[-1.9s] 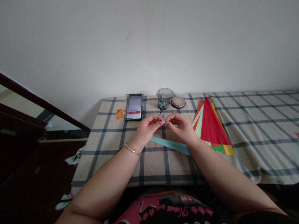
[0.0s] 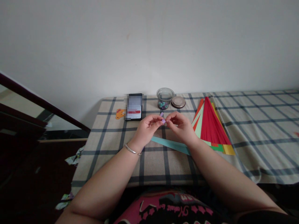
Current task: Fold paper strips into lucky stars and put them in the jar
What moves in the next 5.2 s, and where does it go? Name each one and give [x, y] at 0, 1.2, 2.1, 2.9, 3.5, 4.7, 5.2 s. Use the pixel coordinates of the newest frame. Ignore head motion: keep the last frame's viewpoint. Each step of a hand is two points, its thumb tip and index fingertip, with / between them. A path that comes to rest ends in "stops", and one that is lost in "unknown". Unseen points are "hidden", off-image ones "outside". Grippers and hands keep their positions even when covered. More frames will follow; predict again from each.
purple paper star: [164, 121] [164, 122] [163, 119] [163, 120] [163, 121] [170, 97] hidden
left hand: [164, 122]/[163, 119] [165, 123]/[163, 121] [161, 120]/[162, 118] [161, 120]/[162, 118] [160, 120]/[161, 120] [156, 125]/[155, 123] [155, 124]/[155, 123]
right hand: [165, 121]/[167, 122] [166, 122]/[167, 124] [165, 121]/[165, 120] [164, 123]/[165, 121] [163, 123]/[165, 122] [168, 98]/[171, 99] [167, 111]/[166, 112]

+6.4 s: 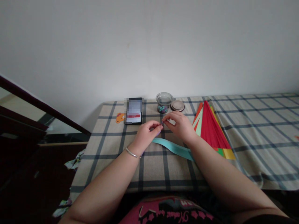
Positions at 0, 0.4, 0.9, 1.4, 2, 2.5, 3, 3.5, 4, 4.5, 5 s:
bunch of purple paper strips: [161, 125] [158, 124] [160, 123] [158, 126] [156, 127] [154, 128] [153, 129] [148, 129] [148, 156] stops
left hand: [162, 127]/[162, 127] [160, 124]/[159, 124] [160, 125]/[160, 124] [157, 123]/[158, 121] [159, 126]/[163, 124] [161, 126]/[162, 126] [161, 126]/[161, 126] [159, 123]/[160, 126] [156, 123]/[158, 120] [162, 129]/[163, 126] [158, 125]/[160, 124]
right hand: [164, 121]/[163, 122] [164, 119]/[164, 115] [161, 122]/[162, 124] [163, 122]/[163, 123] [162, 127]/[161, 128] [163, 126]/[161, 126] [164, 126]/[161, 126] [163, 127]/[161, 127] [166, 122]/[166, 122] [166, 121]/[169, 122] [165, 122]/[168, 128]

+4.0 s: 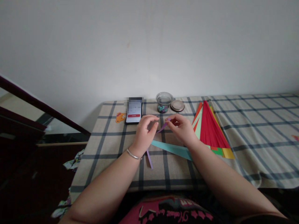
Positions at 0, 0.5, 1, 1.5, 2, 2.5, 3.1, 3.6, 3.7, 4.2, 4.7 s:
left hand: [156, 122]/[158, 120] [162, 129]/[163, 125] [158, 124]/[160, 124] [159, 126]/[161, 125] [161, 125]/[159, 125] [159, 125]/[159, 123] [161, 124]/[160, 124] [160, 123]/[157, 122] [161, 124]/[158, 122] [163, 124]/[159, 124] [163, 127]/[162, 121]
right hand: [166, 121]/[166, 122] [166, 120]/[169, 122] [165, 122]/[168, 128] [163, 127]/[163, 130] [166, 125]/[164, 121] [164, 125]/[163, 121] [163, 126]/[165, 127] [163, 126]/[164, 127] [163, 126]/[164, 126] [163, 126]/[161, 121] [163, 125]/[162, 123]

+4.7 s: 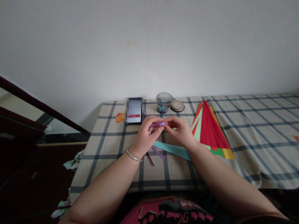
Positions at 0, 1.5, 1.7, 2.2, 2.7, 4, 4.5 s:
right hand: [163, 125]/[162, 123] [161, 125]/[161, 126] [162, 125]/[161, 126] [163, 124]/[165, 126] [166, 122]/[169, 125] stops

